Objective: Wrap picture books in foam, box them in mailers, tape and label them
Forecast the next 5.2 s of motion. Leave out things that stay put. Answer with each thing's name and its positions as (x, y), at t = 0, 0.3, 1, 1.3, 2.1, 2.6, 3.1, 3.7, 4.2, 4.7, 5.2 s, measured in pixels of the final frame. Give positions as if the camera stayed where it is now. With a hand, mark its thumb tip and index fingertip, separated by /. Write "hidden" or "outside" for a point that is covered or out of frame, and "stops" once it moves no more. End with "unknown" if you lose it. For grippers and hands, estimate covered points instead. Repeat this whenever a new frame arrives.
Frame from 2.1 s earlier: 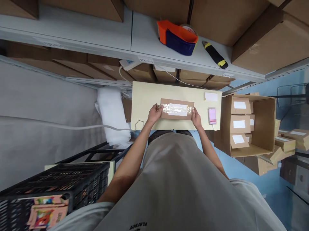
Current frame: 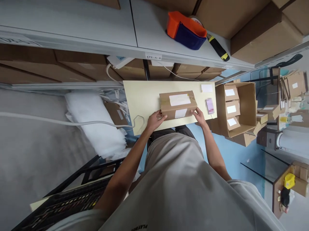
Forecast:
white shipping label: (207, 88) (207, 88) (207, 88) (207, 88) (208, 86) (213, 85) (216, 85) (216, 85) (222, 89) (222, 88) (215, 100)
left hand: (165, 116)/(163, 110) (166, 108)/(165, 109) (199, 95)/(197, 92) (197, 94)/(196, 93) unknown
right hand: (191, 110)/(190, 106) (192, 103)/(190, 103) (208, 90)/(207, 90) (206, 90)/(204, 90) (210, 87)/(208, 89) (209, 83)/(207, 84) (219, 82)/(214, 84) (218, 82)/(216, 86) (224, 89)/(221, 92) (212, 99)/(209, 97) (209, 106)/(197, 98)

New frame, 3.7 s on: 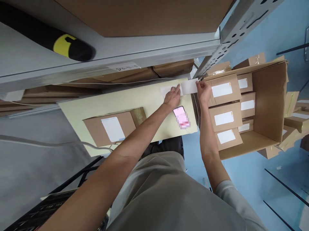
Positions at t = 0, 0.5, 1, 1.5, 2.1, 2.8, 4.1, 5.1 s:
white shipping label: (189, 87) (198, 94) (153, 115) (41, 199) outside outside (120, 157) (29, 223)
left hand: (177, 99)/(181, 90) (179, 102)/(181, 91) (153, 121)/(158, 118) (64, 178)/(93, 164) outside/(13, 191) outside (96, 161)/(109, 153) (64, 189)/(89, 169)
right hand: (197, 79)/(197, 84) (207, 90)/(205, 94) (156, 125)/(156, 121) (72, 186)/(87, 148) outside outside (152, 141)/(153, 134) (81, 188)/(116, 164)

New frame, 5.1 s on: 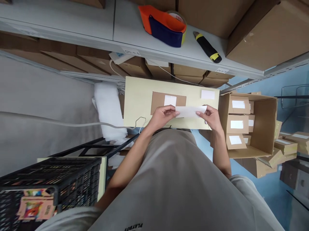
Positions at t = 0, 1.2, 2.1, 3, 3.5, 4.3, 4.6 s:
white shipping label: (190, 112) (172, 103) (159, 114) (137, 118) (138, 118) (168, 109) (173, 110)
white label backing paper: hidden hidden (158, 114) (106, 92) hidden hidden hidden
left hand: (181, 113)/(177, 114) (153, 114)/(153, 116) (164, 118)/(161, 119) (110, 101)/(110, 102) unknown
right hand: (196, 112)/(199, 113) (181, 108)/(183, 104) (158, 119)/(157, 118) (141, 119)/(147, 123) (145, 119)/(150, 122) (160, 123)/(160, 124) (177, 117)/(175, 118)

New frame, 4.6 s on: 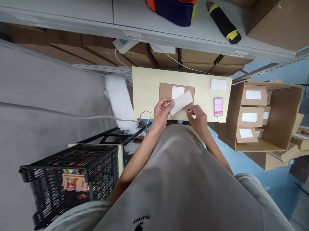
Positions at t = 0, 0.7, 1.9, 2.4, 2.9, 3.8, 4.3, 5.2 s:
white shipping label: (181, 103) (179, 108) (174, 103) (179, 95) stops
left hand: (174, 102)/(171, 102) (177, 109)/(172, 107) (170, 103)/(167, 105) (172, 95)/(172, 96) (172, 96)/(172, 98) (172, 97)/(172, 98) (176, 99)/(172, 98) (174, 95)/(176, 92)
right hand: (186, 110)/(184, 110) (192, 102)/(190, 103) (177, 105)/(180, 107) (184, 96)/(184, 98) (184, 98)/(184, 99) (185, 99)/(184, 100) (180, 98)/(184, 100) (180, 97)/(181, 93)

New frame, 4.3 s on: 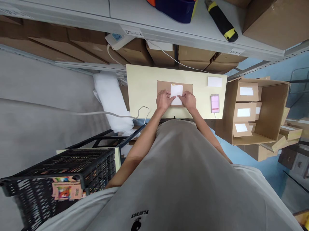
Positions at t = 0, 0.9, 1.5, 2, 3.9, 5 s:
small brown cardboard mailer box: (175, 94) (175, 94) (175, 94) (175, 94) (175, 94) (179, 111)
white shipping label: (176, 94) (177, 95) (177, 95) (177, 95) (177, 95) (185, 103)
left hand: (174, 97)/(170, 96) (173, 93)/(174, 90) (176, 98)/(176, 87) (176, 98)/(175, 88) unknown
right hand: (178, 96)/(182, 97) (179, 94)/(179, 91) (176, 97)/(179, 87) (177, 101)/(177, 91) (183, 108)/(192, 102) (192, 126)/(194, 118)

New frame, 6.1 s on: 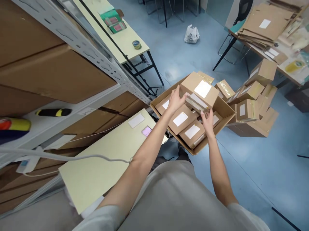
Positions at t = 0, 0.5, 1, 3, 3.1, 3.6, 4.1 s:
small brown cardboard mailer box: (198, 93) (190, 92) (190, 92) hidden hidden hidden hidden
white shipping label: (203, 89) (191, 90) (191, 90) hidden hidden hidden hidden
left hand: (187, 95)/(183, 87) (157, 126)/(158, 125) (105, 187)/(110, 183) outside outside outside outside
right hand: (200, 112)/(207, 105) (188, 114)/(190, 111) (135, 148)/(139, 142) outside outside outside outside

